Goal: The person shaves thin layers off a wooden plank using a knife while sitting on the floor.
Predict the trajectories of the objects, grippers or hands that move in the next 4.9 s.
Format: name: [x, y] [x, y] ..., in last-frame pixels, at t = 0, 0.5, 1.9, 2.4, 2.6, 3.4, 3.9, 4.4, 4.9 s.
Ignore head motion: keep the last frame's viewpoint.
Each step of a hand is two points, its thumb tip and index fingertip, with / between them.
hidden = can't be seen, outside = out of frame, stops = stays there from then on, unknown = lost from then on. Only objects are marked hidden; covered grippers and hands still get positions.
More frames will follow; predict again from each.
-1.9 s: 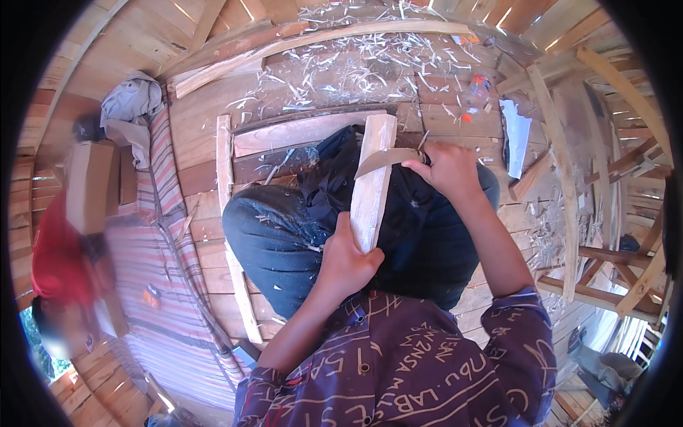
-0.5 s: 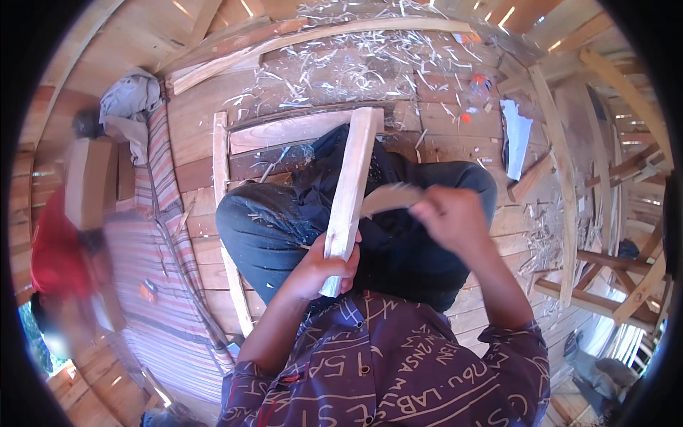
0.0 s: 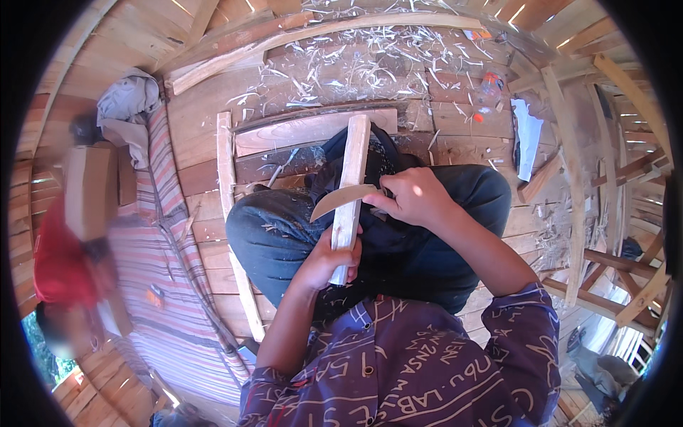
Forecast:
short pale wooden plank: [349, 199] [356, 197] [314, 232] [391, 216] [363, 223] [350, 269] [373, 233] [360, 262] [367, 266]
curved knife: [354, 193] hidden [444, 224] [417, 253] [413, 236] [391, 216] [411, 259] [448, 205] [448, 217]
black backpack: [370, 208] [370, 208] [381, 225] [362, 217] [364, 225] [360, 229] [369, 231] [372, 238] [384, 242]
left hand: [359, 259]/[360, 232] [366, 270]/[369, 237] [304, 328]/[311, 280] [356, 283]/[359, 244] [339, 297]/[343, 257] [330, 336]/[342, 298] [360, 317]/[375, 282] [347, 328]/[357, 308] [346, 335]/[360, 309]
right hand: [368, 198]/[397, 194] [388, 146]/[411, 144] [431, 260]/[450, 256] [420, 287]/[430, 281] [415, 271]/[432, 268] [378, 256]/[391, 249] [428, 301]/[433, 291] [421, 244]/[438, 240] [437, 257]/[447, 250]

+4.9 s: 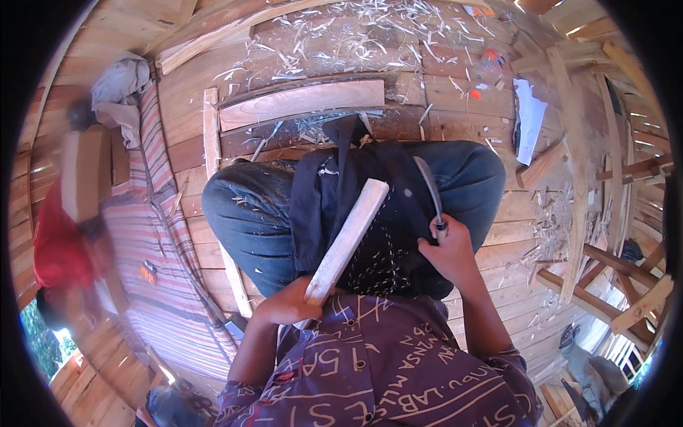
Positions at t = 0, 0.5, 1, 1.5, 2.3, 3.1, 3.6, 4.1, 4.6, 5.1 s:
short pale wooden plank: [346, 243] [276, 188] [298, 117] [299, 122] [284, 160] [292, 164] [267, 172] [274, 166] [266, 167] [278, 166]
curved knife: [434, 195] [454, 164] [389, 128] [385, 135] [361, 152] [289, 187] [358, 77] [283, 172] [373, 95] [300, 104]
black backpack: [365, 219] [375, 217] [366, 211] [365, 213] [342, 217] stops
left hand: [321, 314]/[338, 288] [281, 299]/[303, 249] [311, 182]/[328, 148] [308, 186]/[329, 156] [290, 236]/[282, 201] [291, 231]/[280, 199] [288, 234]/[282, 217] [288, 232]/[282, 211] [287, 228]/[282, 214] [293, 228]/[285, 213]
right hand: [420, 238]/[432, 231] [426, 205]/[445, 192] [395, 175]/[410, 153] [396, 176]/[402, 166] [391, 194]/[399, 174] [312, 198]/[343, 188] [379, 105]/[409, 111] [309, 154]/[339, 140] [386, 123]/[403, 112] [317, 147]/[328, 144]

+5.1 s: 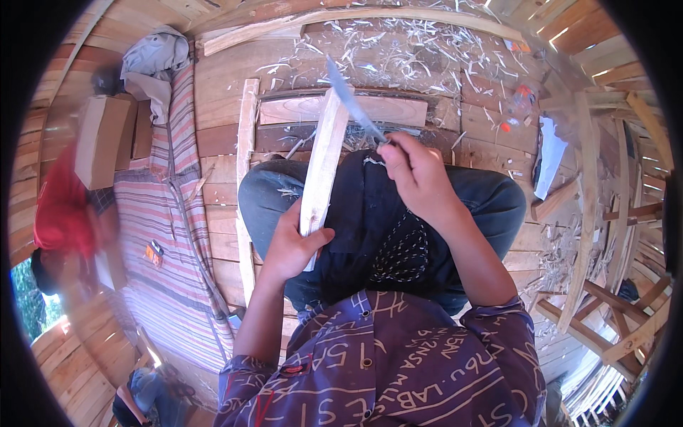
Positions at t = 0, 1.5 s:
short pale wooden plank: [323, 169] [308, 163]
curved knife: [361, 114] [342, 146]
right hand: [373, 158]/[379, 157] [358, 152]/[389, 142]

